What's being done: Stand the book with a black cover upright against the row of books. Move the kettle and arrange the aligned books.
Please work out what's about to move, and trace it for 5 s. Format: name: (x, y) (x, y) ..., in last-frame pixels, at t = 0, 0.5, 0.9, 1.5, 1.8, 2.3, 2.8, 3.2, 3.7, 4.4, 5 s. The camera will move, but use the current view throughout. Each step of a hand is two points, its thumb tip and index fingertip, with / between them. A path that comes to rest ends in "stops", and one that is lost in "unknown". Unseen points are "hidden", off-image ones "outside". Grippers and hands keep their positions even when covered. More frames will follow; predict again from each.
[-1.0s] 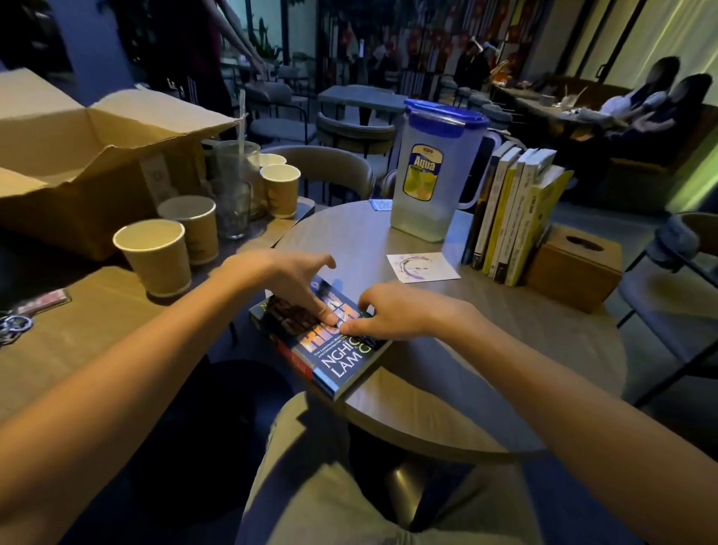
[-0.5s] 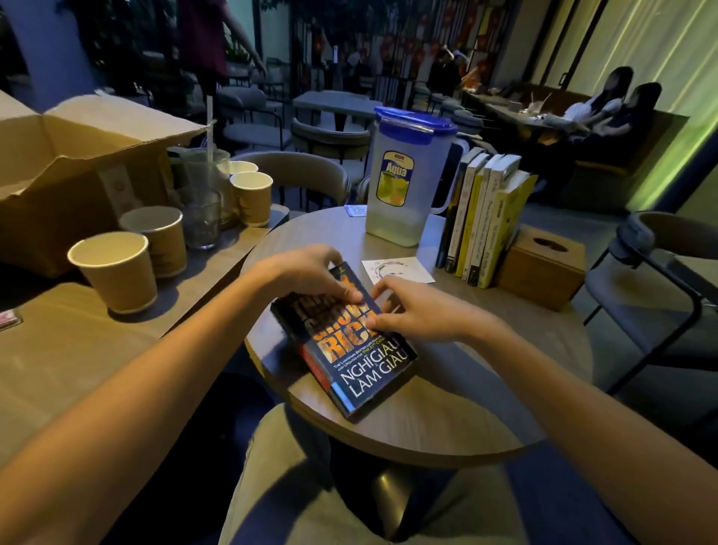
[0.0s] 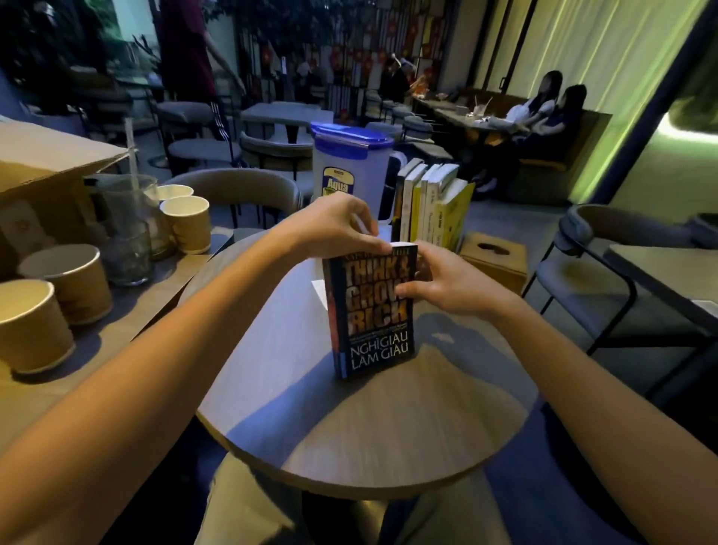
black paperback book: (372, 309) (409, 294) (460, 197) (482, 186) (494, 182) (489, 181) (481, 213) (474, 235) (463, 230) stops
clear plastic pitcher with blue lid: (350, 180) (350, 180) (350, 180) (350, 180) (350, 180) (350, 180) (350, 180) (350, 180) (350, 180) (357, 194) (346, 195)
wooden tissue box: (495, 261) (495, 261) (495, 261) (495, 261) (491, 274) (494, 281) (495, 281) (497, 282) (495, 282) (495, 274) (480, 267)
left hand: (390, 241)/(376, 234) (372, 271)/(379, 253) (437, 199)/(433, 164) (482, 211)/(473, 182) (488, 212)/(476, 185) (481, 202)/(472, 180) (475, 224)/(465, 203) (461, 244)/(461, 212) (328, 217)/(309, 201) (366, 231)/(330, 203) (351, 233)/(320, 204)
right hand: (397, 288)/(389, 258) (432, 258)/(424, 254) (488, 163)/(475, 147) (498, 191)/(484, 172) (471, 240)/(473, 234) (485, 254)/(484, 244) (485, 256)/(481, 247) (487, 256)/(479, 247) (470, 252)/(475, 244) (480, 254)/(475, 247) (457, 240)/(456, 238)

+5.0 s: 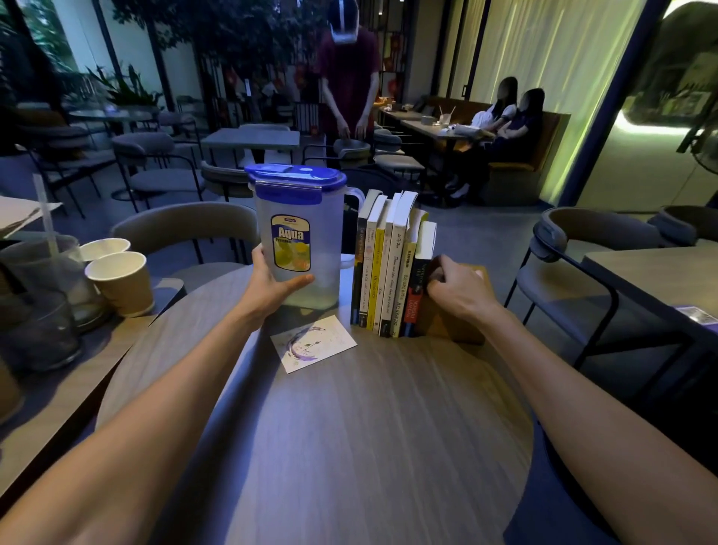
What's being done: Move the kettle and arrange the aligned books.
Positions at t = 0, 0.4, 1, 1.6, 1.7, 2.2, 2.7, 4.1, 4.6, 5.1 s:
black paperback book: (420, 279) (420, 279) (411, 279) (411, 278) (410, 278) (410, 277) stops
row of white and yellow books: (385, 263) (385, 263) (365, 255) (366, 250) (366, 249) (368, 249) (369, 254) (362, 253) (366, 246) (362, 246)
left hand: (311, 277)/(275, 245) (306, 274)/(289, 271) (394, 298)/(358, 259) (401, 302)/(354, 254) (401, 302)/(353, 255) (385, 303)/(355, 260) (379, 298)/(355, 260) (390, 304)/(355, 263) (424, 277)/(346, 224) (410, 279)/(352, 230)
right hand: (426, 277)/(426, 273) (433, 260)/(429, 264) (422, 210)/(411, 225) (422, 209)/(409, 229) (422, 210)/(409, 231) (423, 207)/(408, 228) (399, 286)/(411, 248) (410, 248)/(421, 237) (426, 199)/(400, 219) (419, 210)/(402, 225)

